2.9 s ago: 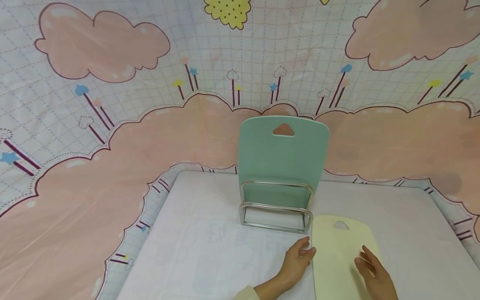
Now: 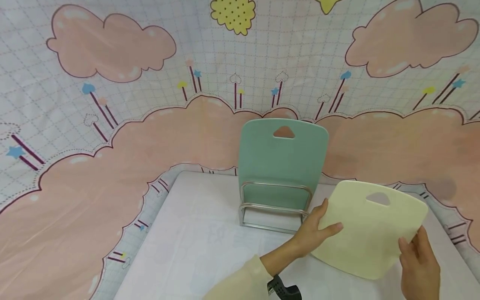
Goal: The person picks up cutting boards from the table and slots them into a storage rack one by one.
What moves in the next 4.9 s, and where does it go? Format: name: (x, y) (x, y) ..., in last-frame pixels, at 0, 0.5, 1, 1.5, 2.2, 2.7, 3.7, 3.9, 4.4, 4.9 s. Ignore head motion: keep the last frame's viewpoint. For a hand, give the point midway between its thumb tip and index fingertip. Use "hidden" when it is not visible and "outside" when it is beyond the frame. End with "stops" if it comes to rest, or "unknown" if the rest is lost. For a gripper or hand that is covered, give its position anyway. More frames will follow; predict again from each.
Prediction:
cream cutting board: (367, 231) (367, 212) (354, 204) (339, 201) (324, 196) (309, 195) (286, 195) (285, 195) (280, 198) hidden
left hand: (328, 211) (321, 199) (310, 192) (297, 190) (283, 186) (270, 186) unknown
right hand: (401, 229) (400, 214) (387, 208) (373, 205) (356, 201) (341, 200) (317, 198) (315, 198) (309, 200) unknown

